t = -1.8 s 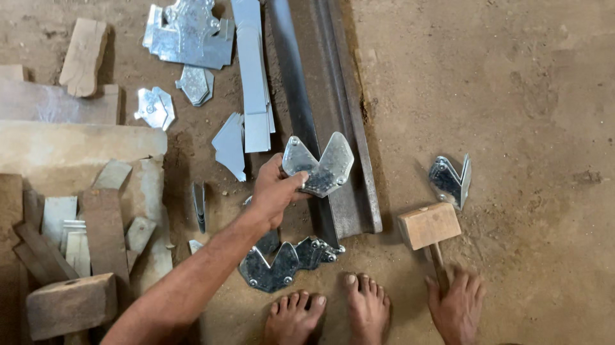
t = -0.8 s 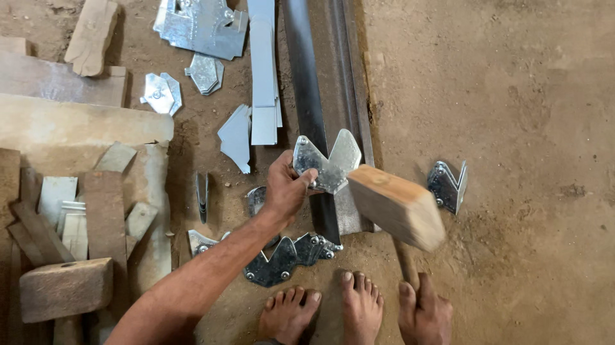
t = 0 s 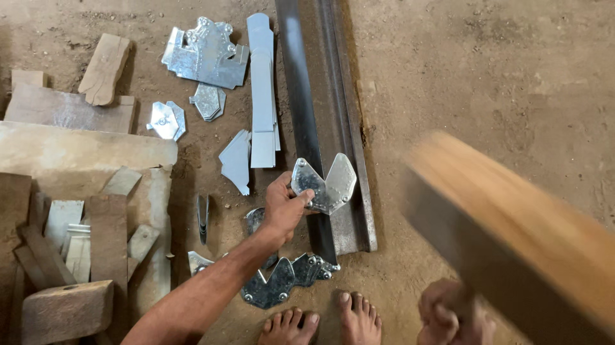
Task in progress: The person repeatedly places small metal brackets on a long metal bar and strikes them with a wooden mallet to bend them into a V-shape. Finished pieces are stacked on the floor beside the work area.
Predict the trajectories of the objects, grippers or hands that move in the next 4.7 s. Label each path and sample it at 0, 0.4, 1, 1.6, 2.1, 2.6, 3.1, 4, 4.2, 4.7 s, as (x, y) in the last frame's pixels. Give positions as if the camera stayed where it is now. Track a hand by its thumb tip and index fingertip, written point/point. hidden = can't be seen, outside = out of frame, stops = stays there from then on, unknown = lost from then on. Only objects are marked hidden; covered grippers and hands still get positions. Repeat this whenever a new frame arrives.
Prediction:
wooden mallet: (509, 249) (478, 303) (474, 283) (457, 276) (458, 203) (440, 182) (458, 234) (455, 268) (567, 278) (404, 207)
V-notched shiny metal bracket: (325, 188) (325, 188) (327, 188) (333, 188) (334, 183) (333, 183) (333, 189) (339, 216) stops
left hand: (312, 191)/(312, 181) (313, 191)/(312, 180) (316, 187)/(315, 177) (329, 191)/(319, 180) (332, 188)/(321, 170) (332, 190)/(321, 173) (331, 215)/(337, 176) (328, 199)/(326, 191) (330, 198)/(327, 190) (327, 202)/(323, 194)
right hand: (409, 272)/(413, 273) (403, 285)/(404, 294) (395, 278)/(403, 274) (407, 281)/(404, 288) (387, 256)/(380, 268) (412, 263)/(406, 281) (433, 293)/(430, 312) (344, 300)/(351, 285) (344, 296)/(350, 285) (400, 280)/(399, 296)

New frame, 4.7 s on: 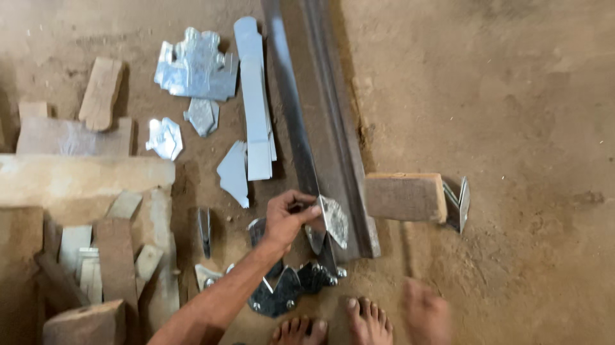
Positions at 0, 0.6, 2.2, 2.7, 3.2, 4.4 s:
wooden mallet: (406, 206) (399, 312) (399, 312) (399, 312) (393, 306) (413, 196)
V-notched shiny metal bracket: (329, 223) (489, 330) (516, 231) (445, 232) stops
V-notched shiny metal bracket: (275, 294) (275, 294) (275, 294) (299, 299) (321, 195) (326, 188)
left hand: (321, 209)/(317, 201) (357, 307)/(351, 261) unknown
right hand: (404, 282)/(405, 298) (377, 296)/(380, 264) (452, 221)/(505, 202) (353, 319)/(349, 298) (400, 299)/(407, 279) (437, 293)/(429, 298)

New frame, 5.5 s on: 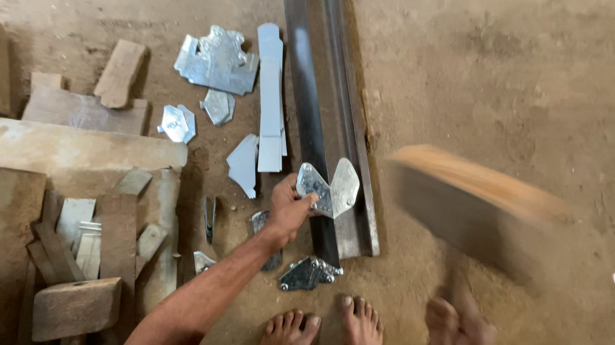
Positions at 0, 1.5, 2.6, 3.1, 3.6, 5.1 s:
wooden mallet: (471, 218) (438, 220) (440, 240) (547, 327) (551, 234) (404, 275)
V-notched shiny metal bracket: (329, 192) (327, 192) (345, 232) (336, 222) (336, 221) (456, 228)
left hand: (318, 193)/(317, 182) (329, 195)/(321, 181) (338, 215)/(363, 194) (332, 201)/(332, 191) (328, 205)/(327, 195) (303, 282)/(294, 249)
right hand: (426, 302)/(426, 298) (408, 258)/(393, 272) (419, 292)/(412, 299) (356, 292)/(362, 283) (412, 286)/(409, 282) (427, 251)/(460, 226)

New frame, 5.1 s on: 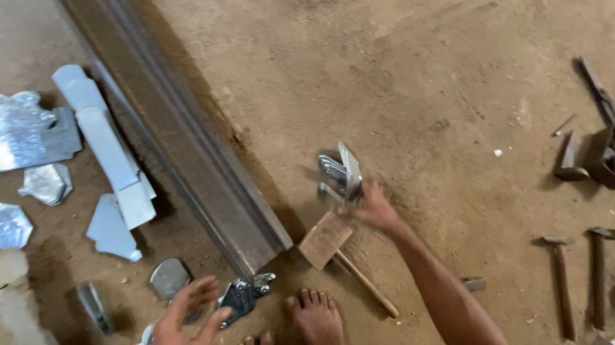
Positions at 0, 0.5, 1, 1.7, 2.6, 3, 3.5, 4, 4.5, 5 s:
wooden mallet: (332, 246) (332, 246) (332, 246) (332, 246) (402, 219) (293, 179) (323, 188) (368, 188) (303, 195) (324, 192)
small triangular metal bracket: (235, 302) (235, 302) (244, 291) (207, 240) (214, 229) (216, 227) (216, 227) (216, 228) (277, 293) (205, 229)
left hand: (230, 308)/(211, 279) (182, 313)/(177, 299) (239, 302)/(227, 272) (219, 245)/(202, 234) (217, 236)/(215, 223) (218, 233)/(212, 217) (220, 232)/(215, 217) (218, 231)/(211, 216) (253, 292)/(255, 273) (199, 233)/(193, 213)
right hand: (329, 216)/(350, 177) (312, 255)/(319, 212) (283, 293)/(286, 283) (339, 271)/(350, 250) (293, 289)/(298, 276) (334, 249)/(328, 259) (340, 243)/(323, 253) (331, 249)/(327, 260) (293, 278)/(287, 274) (343, 256)/(350, 236)

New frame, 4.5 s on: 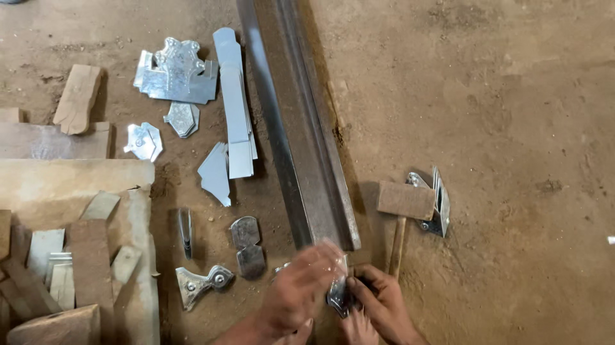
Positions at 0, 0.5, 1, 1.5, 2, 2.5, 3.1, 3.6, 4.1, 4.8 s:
wooden mallet: (405, 208) (406, 212) (408, 199) (333, 188) (328, 212) (387, 238) (421, 215) stops
small triangular metal bracket: (338, 290) (285, 206) (297, 205) (296, 205) (295, 204) (333, 253) (334, 252) (356, 265) (343, 252) (319, 272)
left hand: (327, 280)/(333, 264) (280, 207)/(280, 187) (293, 207)/(294, 186) (292, 205)/(292, 185) (293, 205)/(293, 188) (310, 251)/(319, 241) (316, 246)/(317, 243) (317, 262)/(315, 257) (344, 292)/(337, 259) (317, 271)/(319, 245)
right hand: (354, 282)/(347, 276) (398, 282)/(412, 265) (390, 277)/(384, 282) (382, 277)/(383, 279) (381, 290)/(385, 290) (397, 298)/(405, 280) (371, 268)/(374, 251) (357, 261)/(372, 252) (345, 283)/(349, 260) (306, 310)/(320, 250)

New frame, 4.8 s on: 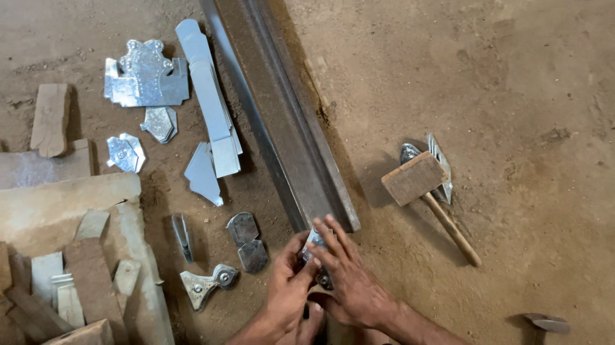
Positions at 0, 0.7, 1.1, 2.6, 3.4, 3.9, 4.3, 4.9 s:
wooden mallet: (419, 185) (420, 188) (388, 212) (390, 174) (381, 183) (381, 183) (399, 182) (352, 188)
small triangular metal bracket: (317, 257) (282, 203) (277, 199) (289, 196) (343, 244) (297, 188) stops
left hand: (317, 256)/(316, 229) (280, 207)/(267, 182) (278, 204)/(265, 176) (288, 198)/(283, 184) (323, 247)/(335, 211) (281, 201)/(287, 192) (284, 192)/(287, 184) (285, 190)/(286, 182)
right hand: (311, 296)/(314, 236) (449, 256)/(462, 248) (414, 276)/(414, 268) (394, 255)/(389, 268) (374, 260)/(378, 241) (382, 243)/(395, 223) (420, 265)/(421, 259) (395, 267)/(397, 260)

